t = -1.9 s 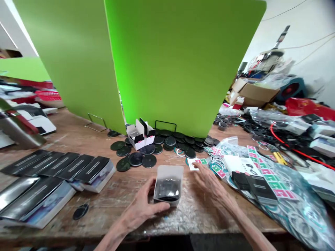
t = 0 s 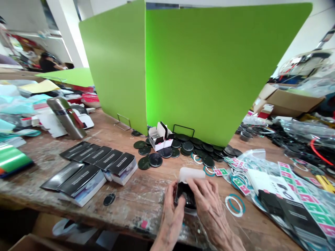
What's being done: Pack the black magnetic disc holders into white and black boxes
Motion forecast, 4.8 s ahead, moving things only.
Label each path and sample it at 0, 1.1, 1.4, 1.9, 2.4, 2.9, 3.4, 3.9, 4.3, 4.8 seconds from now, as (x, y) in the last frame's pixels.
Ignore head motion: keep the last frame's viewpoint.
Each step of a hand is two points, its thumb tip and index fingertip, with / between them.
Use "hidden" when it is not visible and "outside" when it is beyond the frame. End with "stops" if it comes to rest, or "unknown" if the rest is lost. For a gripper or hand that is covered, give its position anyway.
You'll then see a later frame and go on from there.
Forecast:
small black and white box: (188, 192) (190, 193) (192, 193) (188, 197) (188, 197) (184, 199) (103, 199) (98, 188) stops
small black and white box: (165, 137) (165, 137) (165, 137) (165, 137) (165, 137) (165, 137) (165, 137) (165, 137) (173, 150) (194, 191)
left hand: (182, 193)/(179, 181) (182, 198)/(187, 190) (183, 190)/(178, 172) (180, 204)/(183, 186) (180, 199)/(187, 192) (180, 205)/(188, 195) (98, 215)/(93, 206) (151, 191)/(153, 186) (172, 168)/(166, 156) (184, 205)/(185, 182)
right hand: (199, 193)/(188, 181) (208, 198)/(206, 184) (201, 195)/(204, 179) (194, 210)/(194, 191) (199, 208)/(192, 191) (203, 214)/(191, 197) (116, 213)/(114, 196) (173, 144)/(171, 135) (176, 147)/(173, 147) (226, 200)/(221, 196)

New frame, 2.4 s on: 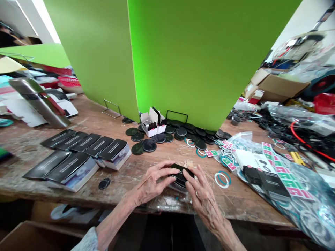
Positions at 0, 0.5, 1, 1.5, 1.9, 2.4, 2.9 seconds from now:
small black and white box: (181, 177) (177, 179) (95, 185) (89, 175) stops
small black and white box: (158, 122) (158, 122) (158, 122) (158, 122) (165, 136) (186, 172) (184, 174)
left hand: (173, 178)/(179, 172) (173, 184)/(180, 175) (90, 199)/(83, 192) (144, 174)/(146, 170) (165, 152)/(158, 141) (177, 184)/(177, 164) (162, 155)/(158, 149)
right hand: (190, 185)/(184, 171) (194, 190)/(183, 176) (109, 196)/(106, 182) (165, 130)/(163, 121) (168, 132)/(165, 132) (215, 176)/(210, 173) (213, 170)/(210, 168)

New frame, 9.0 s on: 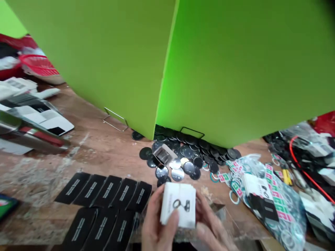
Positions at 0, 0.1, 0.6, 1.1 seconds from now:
stack of white instruction cards: (179, 205) (200, 199) (210, 174) (199, 182)
right hand: (192, 228)/(189, 188) (210, 209)/(203, 189) (214, 181)/(212, 170) (207, 187)/(203, 176)

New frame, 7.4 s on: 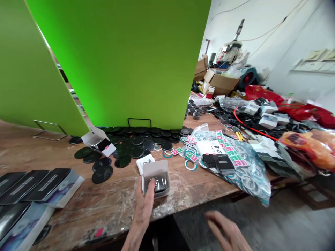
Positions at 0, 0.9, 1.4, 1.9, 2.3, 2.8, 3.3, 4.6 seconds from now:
small black and white box: (157, 181) (154, 185) (154, 185) (154, 185) (154, 185) (154, 185) (155, 185) (158, 190)
black round disc: (102, 174) (110, 174) (110, 181) (108, 183) (133, 149) (138, 146) (152, 163) hidden
left hand: (154, 178)/(152, 174) (113, 173)/(114, 169) (115, 181)/(115, 177) (109, 180)/(110, 180) (132, 148)/(131, 148) (139, 146)/(139, 146) (146, 184)/(141, 173) (149, 194)/(145, 180)
right hand: (211, 219)/(207, 216) (188, 176)/(182, 174) (154, 161)/(153, 162) unknown

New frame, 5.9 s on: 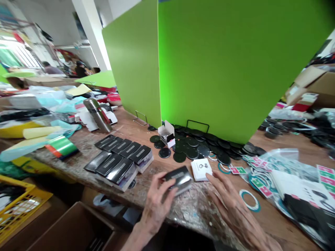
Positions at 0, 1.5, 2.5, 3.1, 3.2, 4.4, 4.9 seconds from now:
small black and white box: (178, 181) (154, 158) stops
black round disc: hidden hidden hidden (187, 157) (187, 157) (191, 148) (234, 164)
white instruction card: hidden hidden (203, 164) (215, 163) (214, 164) (205, 151) (246, 154)
left hand: (174, 188)/(177, 180) (183, 156)/(182, 151) (177, 138)/(177, 138) (193, 161)/(188, 153) (191, 161)/(188, 151) (192, 141)/(186, 145) (201, 183)/(197, 171)
right hand: (212, 191)/(206, 176) (205, 166)/(209, 159) (207, 166)/(211, 162) (221, 158)/(219, 163) (221, 159)/(219, 164) (212, 148)/(210, 151) (244, 164)/(243, 159)

